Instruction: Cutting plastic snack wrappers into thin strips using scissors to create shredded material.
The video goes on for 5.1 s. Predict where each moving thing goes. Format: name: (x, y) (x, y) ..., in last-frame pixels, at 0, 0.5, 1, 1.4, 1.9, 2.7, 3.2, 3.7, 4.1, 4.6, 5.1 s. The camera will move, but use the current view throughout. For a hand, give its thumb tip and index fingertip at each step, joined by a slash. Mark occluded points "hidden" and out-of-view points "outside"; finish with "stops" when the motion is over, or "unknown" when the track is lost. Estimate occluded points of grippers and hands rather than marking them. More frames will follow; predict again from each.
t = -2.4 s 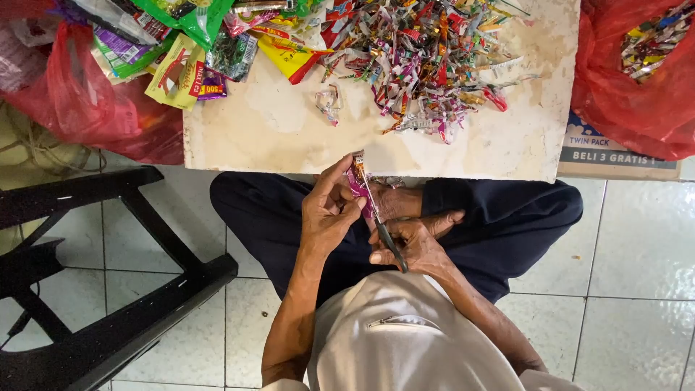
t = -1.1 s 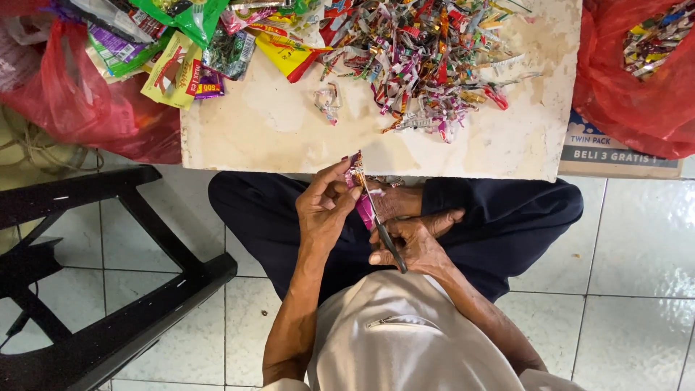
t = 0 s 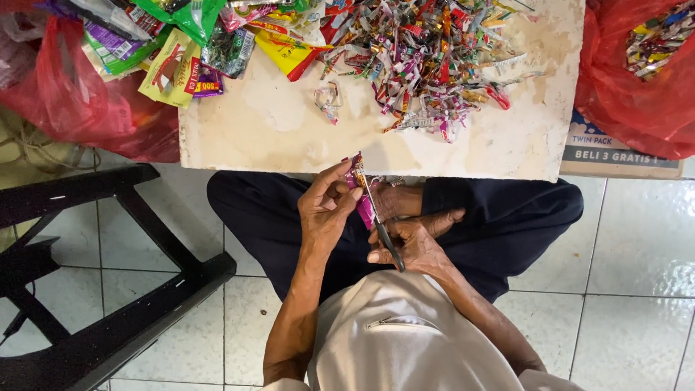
left hand: (360, 191)/(348, 165) (359, 191)/(346, 165) (357, 188)/(345, 162) (354, 187)/(343, 163) (353, 185)/(347, 166) (353, 189)/(342, 171) (355, 190)/(344, 171) (355, 188)/(340, 165) (352, 185)/(334, 157) (363, 190)/(346, 155) (364, 186)/(351, 154)
right hand: (368, 257)/(369, 240) (368, 255)/(370, 239) (367, 254)/(369, 240) (366, 250)/(370, 235) (363, 243)/(368, 231) (366, 251)/(372, 239) (365, 249)/(374, 236) (370, 254)/(373, 242) (371, 260)/(377, 244) (370, 250)/(386, 240) (370, 246)/(380, 235)

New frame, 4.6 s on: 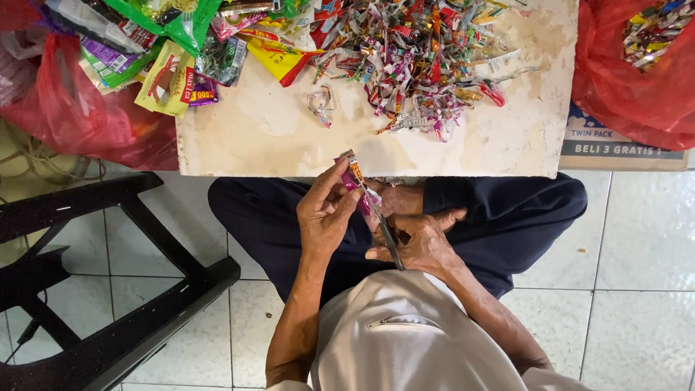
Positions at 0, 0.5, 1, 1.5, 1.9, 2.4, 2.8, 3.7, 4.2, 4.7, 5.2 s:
black-handled scissors: (383, 222) (384, 219) (386, 218) (385, 216) (385, 209) (382, 195) (382, 186) (395, 180) (388, 201) (404, 197) (405, 202)
purple snack wrapper: (357, 186) (360, 187) (365, 188) (366, 190) (368, 194) (366, 188) (363, 188) (356, 203) (363, 240) (366, 211) (360, 203)
left hand: (358, 192)/(340, 158) (359, 188)/(345, 156) (365, 192)/(351, 159) (369, 193)/(356, 158) (373, 197)/(360, 161) (370, 193)/(357, 156) (368, 194)/(356, 156) (362, 196)/(355, 179) (362, 232)/(364, 216) (361, 196)/(358, 184) (338, 179)/(331, 166)
right hand: (368, 251)/(384, 241) (369, 247)/(378, 236) (372, 248)/(375, 234) (369, 244)/(375, 233) (371, 239)/(384, 234) (365, 223)/(374, 218) (373, 219)/(373, 215) (376, 211)/(384, 222) (369, 232)/(376, 231) (374, 218)/(384, 200) (374, 224)/(383, 210)

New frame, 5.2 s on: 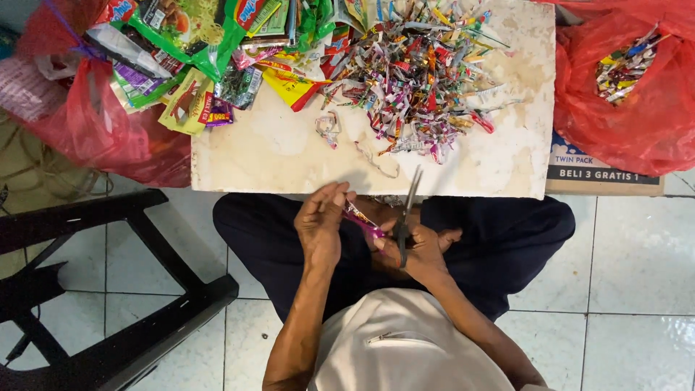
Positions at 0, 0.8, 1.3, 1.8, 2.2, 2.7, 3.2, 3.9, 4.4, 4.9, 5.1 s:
black-handled scissors: (404, 219) (399, 206) (383, 227) (377, 237) stops
purple snack wrapper: (362, 219) (356, 198) (340, 178) (339, 174) (340, 175) (341, 176) (342, 176) (350, 179) (351, 186) stops
left hand: (341, 196)/(334, 184) (361, 214)/(354, 204) (350, 200)/(340, 192) (351, 201)/(341, 187) (351, 202)/(343, 187) (351, 203)/(338, 183) (353, 206)/(340, 187) (357, 207)/(346, 188) stops
right hand: (375, 240)/(383, 227) (371, 225)/(379, 213) (368, 260)/(374, 247) (368, 265)/(369, 247) (366, 265)/(369, 247) (365, 264)/(368, 251) (368, 271)/(371, 251) (367, 267)/(370, 251) stops

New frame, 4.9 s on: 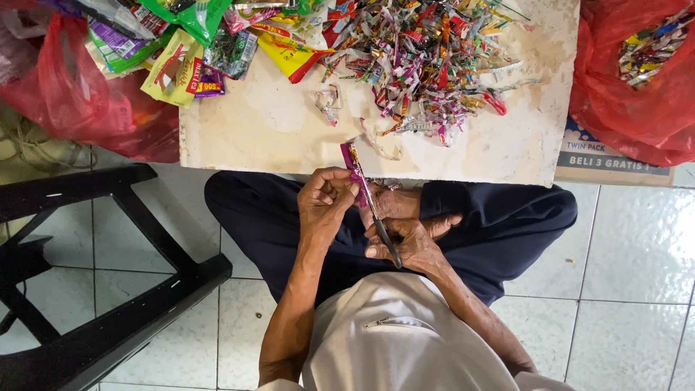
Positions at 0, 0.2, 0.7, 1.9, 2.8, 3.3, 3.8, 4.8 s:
purple snack wrapper: (354, 173) (352, 173) (359, 181) (359, 188) (360, 188) (362, 192) (361, 197) (361, 198)

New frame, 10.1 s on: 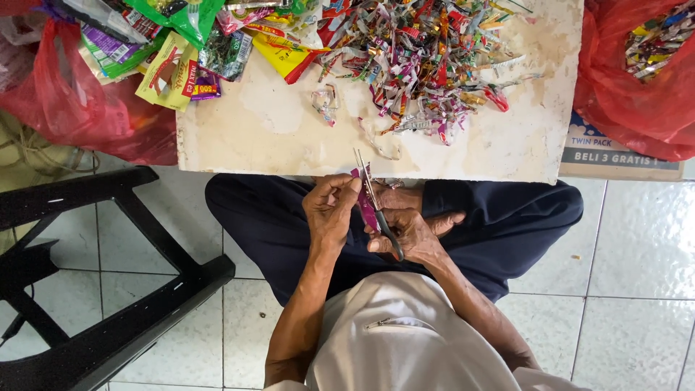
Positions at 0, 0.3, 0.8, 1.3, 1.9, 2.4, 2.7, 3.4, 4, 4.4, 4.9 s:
black-handled scissors: (379, 212) (380, 206) (392, 189) (398, 188) (397, 194) (391, 197) (392, 199) (400, 194) (398, 193) (396, 194) (384, 239)
purple snack wrapper: (365, 202) (366, 197) (364, 185) (360, 184) (356, 187) (359, 193) (359, 192) (359, 190) (357, 182) (360, 174) (352, 170)
left hand: (358, 182)/(355, 180) (358, 176)/(356, 175) (354, 166)/(353, 168) (346, 166)/(346, 170) (344, 170)/(344, 175) (347, 174)/(349, 176) (350, 177)/(350, 176) (350, 178)/(344, 168) (358, 195)/(348, 179) (360, 199)/(352, 185) (353, 194)/(344, 185)
right hand: (365, 245)/(374, 236) (365, 233)/(367, 220) (368, 219)/(374, 211) (369, 213)/(376, 201) (372, 222)/(382, 209) (368, 225)/(375, 216) (364, 225)/(371, 217) (377, 228)/(382, 205) (369, 218)/(374, 205) (366, 220)/(374, 212) (371, 276)/(376, 262)

